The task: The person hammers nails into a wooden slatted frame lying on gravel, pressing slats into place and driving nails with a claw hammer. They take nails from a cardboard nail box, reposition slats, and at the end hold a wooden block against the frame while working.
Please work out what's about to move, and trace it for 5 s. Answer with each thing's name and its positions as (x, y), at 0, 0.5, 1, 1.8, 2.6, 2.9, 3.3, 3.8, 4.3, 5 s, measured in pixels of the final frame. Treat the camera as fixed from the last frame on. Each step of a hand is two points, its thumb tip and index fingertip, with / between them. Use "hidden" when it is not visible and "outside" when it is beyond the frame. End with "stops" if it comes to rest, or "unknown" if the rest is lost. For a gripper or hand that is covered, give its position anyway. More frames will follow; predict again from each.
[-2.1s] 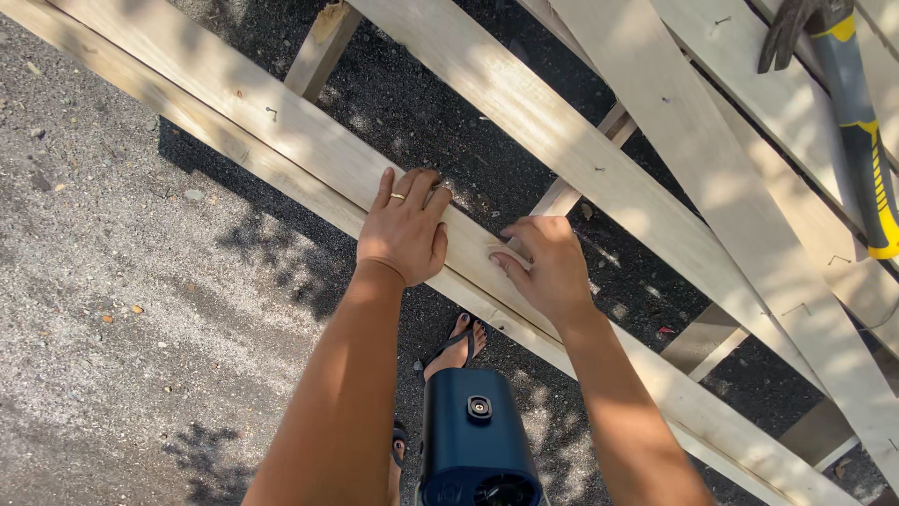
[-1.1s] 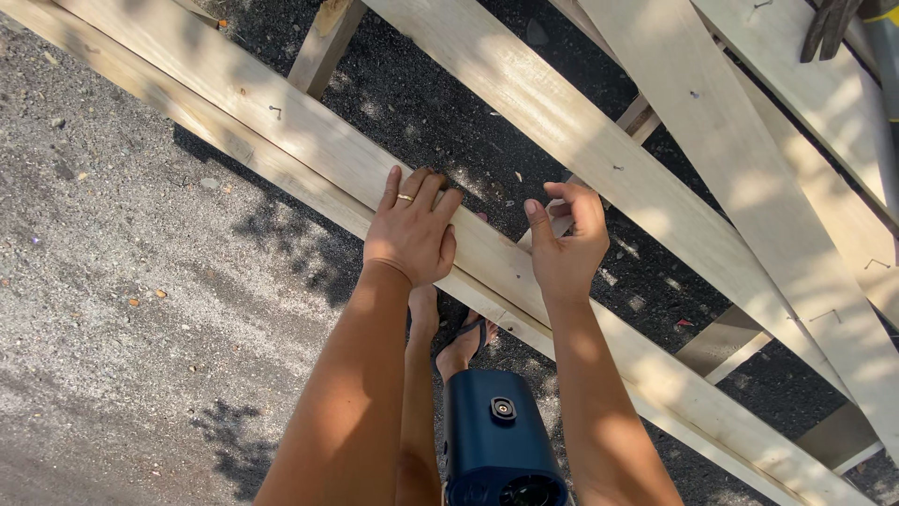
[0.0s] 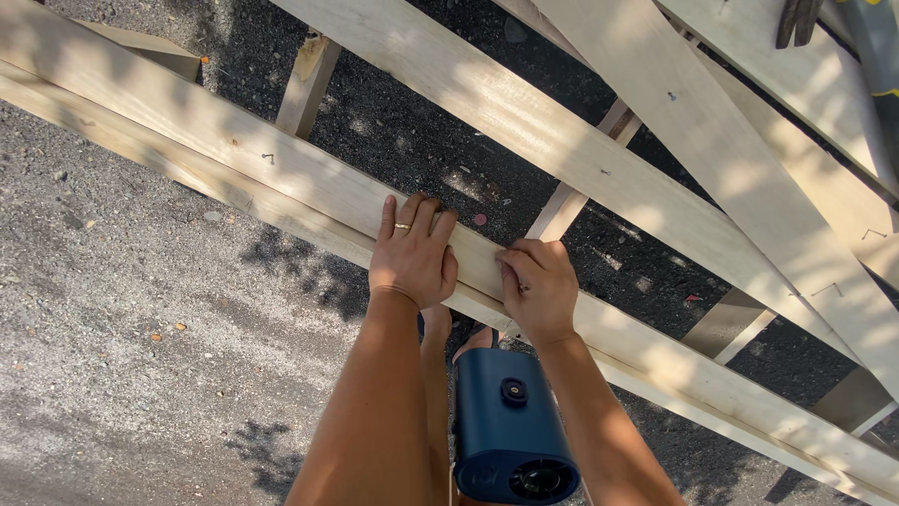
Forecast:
claw hammer with yellow and grey handle: (877, 49) (877, 49) (877, 49) (877, 49) (877, 49) (877, 49) (877, 49) (866, 31) (739, 136) (386, 74)
wide pale wooden slat: (475, 260) (474, 261) (473, 259) (449, 241) (403, 221) (403, 221) (403, 221) (403, 221) (403, 221) (362, 157)
left hand: (447, 253)/(450, 213) (444, 253)/(447, 214) (441, 251)/(444, 212) (451, 249)/(445, 206) (489, 23)/outside (618, 10)/outside (612, 187)/(593, 128) (554, 200)/(548, 162) (345, 195)/(330, 174) (206, 53)/(100, 115)
right hand: (504, 262)/(503, 255) (508, 252)/(511, 248) (512, 255)/(511, 248) (466, 250)/(480, 223) outside (752, 1)/outside (825, 144)/outside (814, 74)/(859, 50) (701, 165)/(672, 169) (394, 90)/(409, 112)

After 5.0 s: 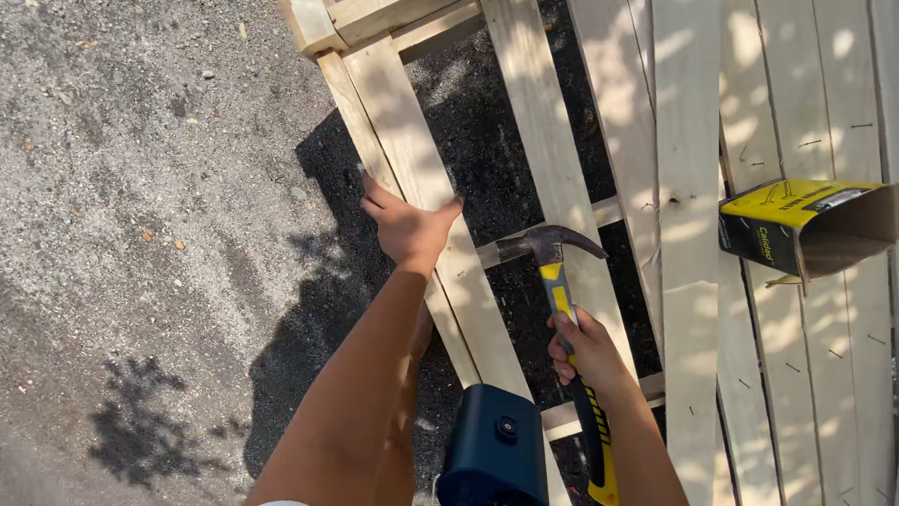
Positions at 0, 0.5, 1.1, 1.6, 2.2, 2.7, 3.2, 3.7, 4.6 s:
claw hammer with yellow and grey handle: (566, 320) (557, 318) (609, 261) (595, 249) (596, 223) (588, 220) (639, 180) stops
wide pale wooden slat: (464, 281) (474, 280) (483, 290) (479, 261) (482, 244) (472, 239) (478, 255) (486, 272) (488, 258)
left hand: (460, 200)/(360, 172) (452, 184)/(362, 168) (437, 173)/(365, 168) (417, 162)/(365, 152) (400, 207)/(390, 186) (496, 270)/(410, 258) (500, 272)/(414, 262) (503, 278)/(417, 268) (499, 269)/(418, 261)
right hand: (552, 313)/(547, 327) (550, 306)/(549, 323) (595, 270)/(617, 254) (579, 247)/(604, 234) (574, 221)/(599, 215) (564, 221)/(593, 211) (619, 191)/(640, 167) (572, 278)/(624, 250) (587, 241)/(613, 233)

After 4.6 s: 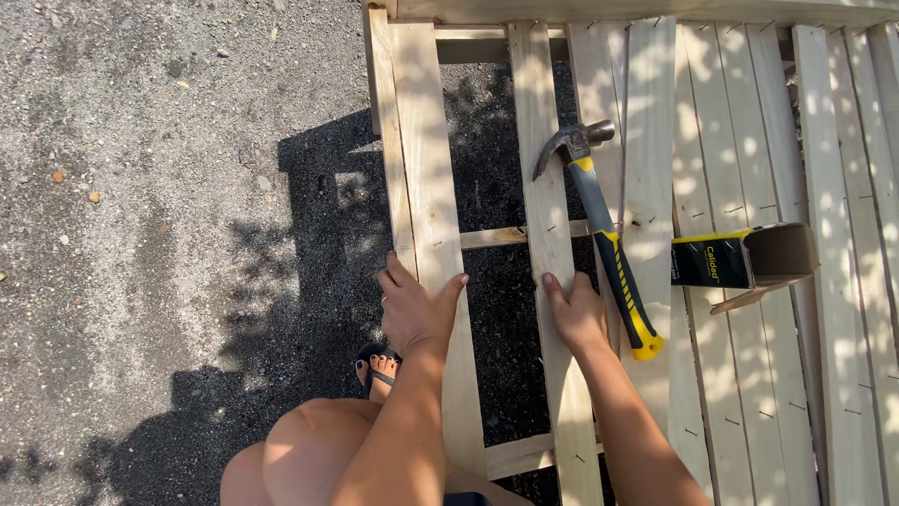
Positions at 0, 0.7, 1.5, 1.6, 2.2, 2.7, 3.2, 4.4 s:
claw hammer with yellow and grey handle: (603, 229) (695, 225) (641, 220) stops
pale wooden slat with a dark knot: (648, 281) (648, 281) (642, 306) (640, 306) (748, 301) (571, 287) (515, 309) (482, 273)
wide pale wooden slat: (445, 295) (445, 294) (453, 309) (452, 300) (449, 300) (447, 290) (444, 293) (438, 277)
left hand: (468, 277)/(388, 256) (466, 280)/(386, 260) (463, 289)/(382, 269) (463, 291)/(381, 271) (464, 291)/(381, 271) (466, 285)/(387, 266) (436, 280)/(399, 270) (422, 265)/(391, 254)
right hand: (548, 276)/(569, 279) (671, 232)/(696, 242) (606, 304)/(683, 295) (604, 305)/(676, 292) (691, 306)/(754, 289) (540, 311)/(585, 293) (491, 335)/(539, 315) (458, 321)/(480, 279)

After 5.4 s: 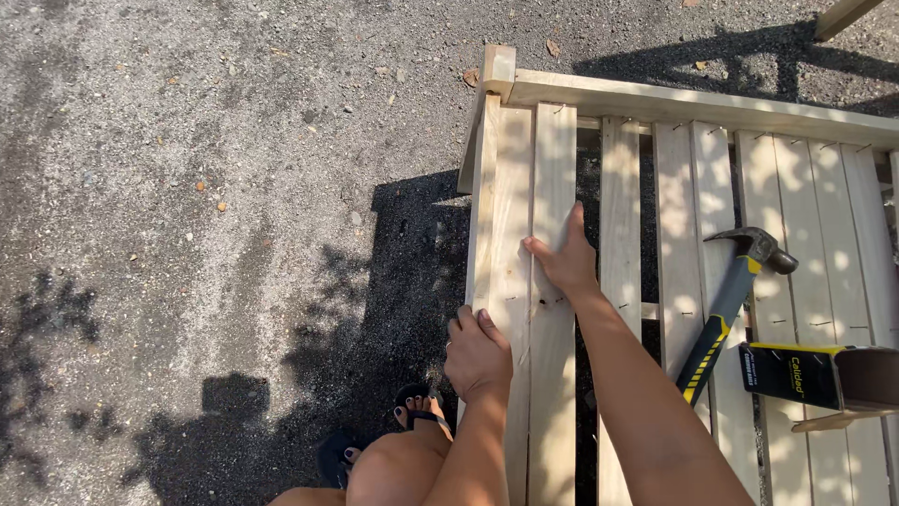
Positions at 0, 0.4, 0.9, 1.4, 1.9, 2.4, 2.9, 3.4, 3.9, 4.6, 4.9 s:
claw hammer with yellow and grey handle: (722, 312) (722, 312) (722, 312) (722, 312) (722, 312) (722, 312) (714, 321) (701, 313) (660, 368) (573, 371) (566, 371)
pale wooden slat with a dark knot: (552, 330) (570, 317) (573, 354) stops
narrow pale wooden slat: (621, 316) (621, 316) (616, 384) (632, 383) (615, 331) stops
wide pale wooden slat: (506, 330) (508, 321) (510, 362) (519, 351) (519, 351) (519, 351) (519, 351) (519, 351) (501, 349) (503, 331) (502, 327)
left hand: (485, 312)/(469, 314) (499, 319)/(483, 318) (487, 311)/(472, 313) (475, 310)/(445, 295) (532, 342)/(511, 299) (527, 343)/(504, 302) (525, 346)/(507, 305) (537, 337)/(516, 294) (508, 331)/(436, 286) (512, 329)/(438, 279) (512, 328)/(441, 278)
right hand: (521, 236)/(584, 194) (553, 242)/(613, 197) (608, 355)/(618, 324) (566, 369)/(579, 336) (549, 364)/(564, 330) (542, 365)/(557, 332) (638, 337)/(696, 318) (654, 328)/(683, 310) (654, 322)/(640, 325) (546, 322)/(548, 329) (540, 320)/(541, 327)

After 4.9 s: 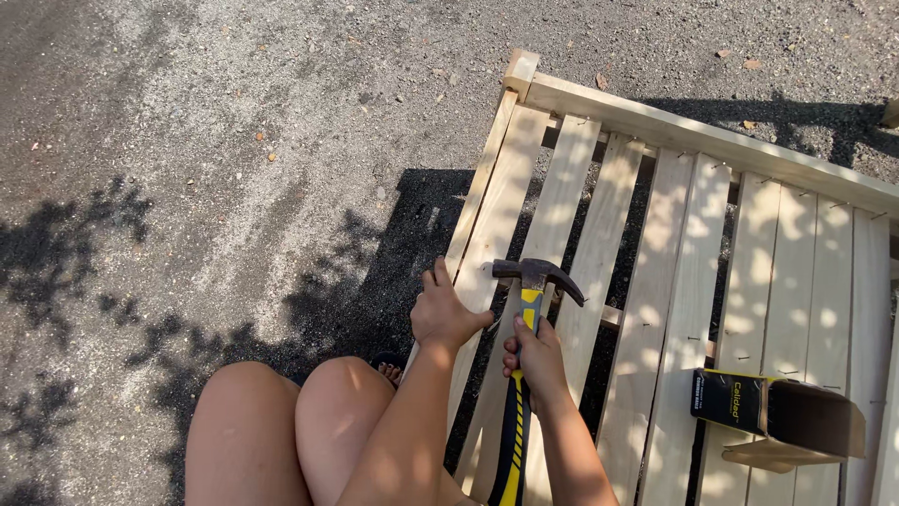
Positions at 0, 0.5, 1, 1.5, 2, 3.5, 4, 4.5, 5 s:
claw hammer with yellow and grey handle: (523, 363) (517, 363) (515, 362) (515, 359) (633, 341) (669, 379) stops
pale wooden slat with a dark knot: (514, 312) (514, 312) (514, 312) (514, 312) (514, 312) (536, 323) stops
left hand: (491, 320)/(436, 258) (493, 321)/(438, 258) (492, 319)/(438, 256) (492, 319)/(438, 256) (492, 320)/(437, 258) (485, 302)/(442, 269) (463, 290)/(444, 270) (439, 261)/(451, 264) (438, 259)/(447, 276)
right hand: (517, 317)/(517, 325) (514, 320)/(512, 324) (513, 318)/(511, 323) (515, 313)/(514, 319) (617, 334)/(649, 314) (535, 237)/(576, 205) (496, 315)/(512, 292) (485, 307)/(478, 305) (483, 308)/(485, 313)

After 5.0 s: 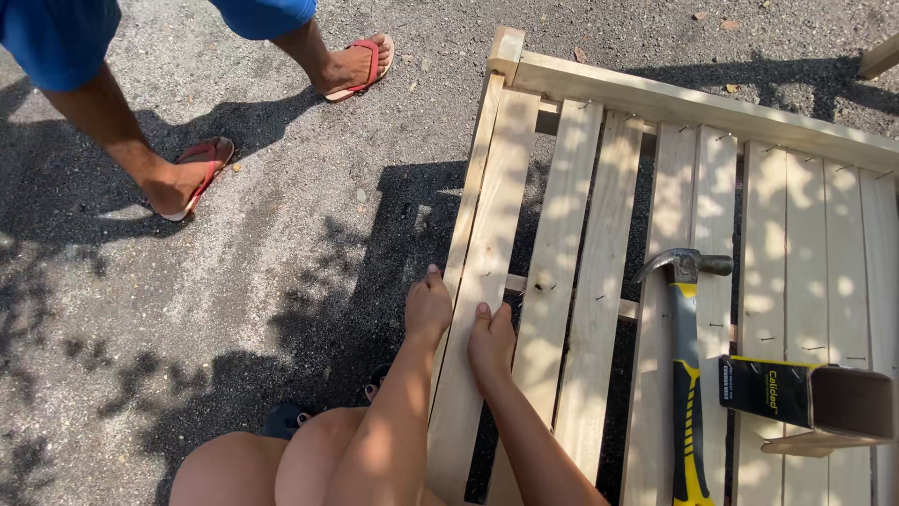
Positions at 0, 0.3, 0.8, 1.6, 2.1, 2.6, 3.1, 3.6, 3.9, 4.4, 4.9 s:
left hand: (431, 260)/(441, 275) (431, 256)/(423, 255) (493, 312)/(457, 256) (494, 303)/(485, 298) (486, 291)/(486, 289) (486, 275)/(481, 273) (500, 301)/(505, 290) (498, 301)/(498, 298) stops
right hand: (483, 306)/(485, 310) (481, 329)/(500, 302) (622, 349)/(647, 324) (607, 346)/(624, 333) (606, 350)/(624, 333) (607, 352)/(625, 334) (607, 351)/(624, 334) (578, 336)/(590, 312) (526, 340)/(544, 307) stops

